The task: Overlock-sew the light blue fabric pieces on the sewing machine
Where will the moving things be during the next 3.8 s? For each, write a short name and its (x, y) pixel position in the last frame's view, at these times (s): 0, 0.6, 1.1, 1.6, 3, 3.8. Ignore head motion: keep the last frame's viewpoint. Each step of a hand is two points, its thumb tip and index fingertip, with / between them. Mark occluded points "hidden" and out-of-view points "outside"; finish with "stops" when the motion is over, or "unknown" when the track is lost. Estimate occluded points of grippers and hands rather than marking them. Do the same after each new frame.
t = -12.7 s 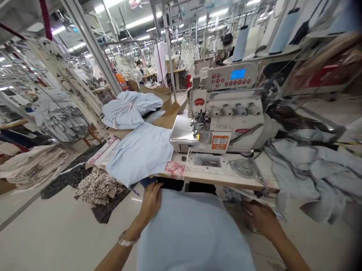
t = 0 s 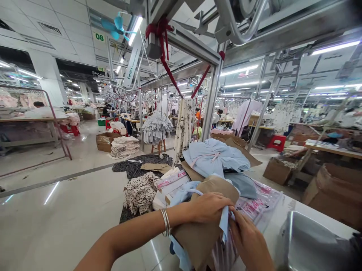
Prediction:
light blue fabric stack with brown paper pattern: (203, 230) (202, 213) (202, 215) (207, 237) (216, 230) (228, 238)
light blue fabric tie strip: (225, 220) (217, 207) (226, 224) (252, 220) (227, 205) (236, 239)
left hand: (229, 212)/(232, 212) (203, 183)/(198, 186) (209, 176)/(207, 193) (226, 228)/(229, 232) (244, 238)/(241, 236) (220, 219)/(226, 220)
right hand: (231, 217)/(228, 215) (265, 247)/(244, 247) unknown

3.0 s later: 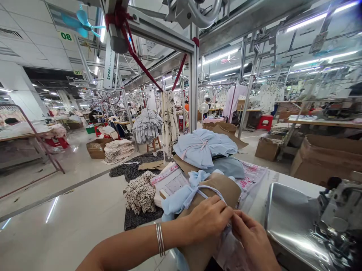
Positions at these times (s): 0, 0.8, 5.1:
light blue fabric stack with brown paper pattern: (204, 215) (210, 221) (210, 221)
light blue fabric tie strip: (212, 190) (223, 219) (238, 231)
left hand: (228, 217)/(226, 215) (206, 204)/(212, 204) (251, 204)/(240, 200)
right hand: (229, 212)/(226, 217) (243, 239)/(239, 247) (311, 257)/(305, 243)

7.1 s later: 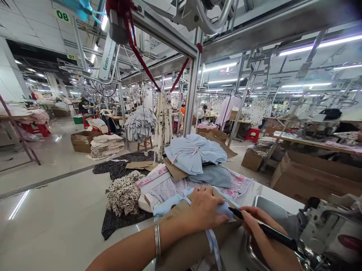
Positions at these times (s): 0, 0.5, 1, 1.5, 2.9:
black marker pen: (266, 230) (257, 226) (254, 224) (258, 226) (259, 224)
left hand: (230, 220)/(225, 204) (232, 221)/(225, 203) (233, 221)/(225, 204) (233, 222)/(225, 204) (234, 228)/(225, 206)
right hand: (243, 211)/(241, 213) (237, 213)/(237, 212) (235, 212)/(235, 211) (238, 214)/(238, 216) (239, 210)/(239, 214)

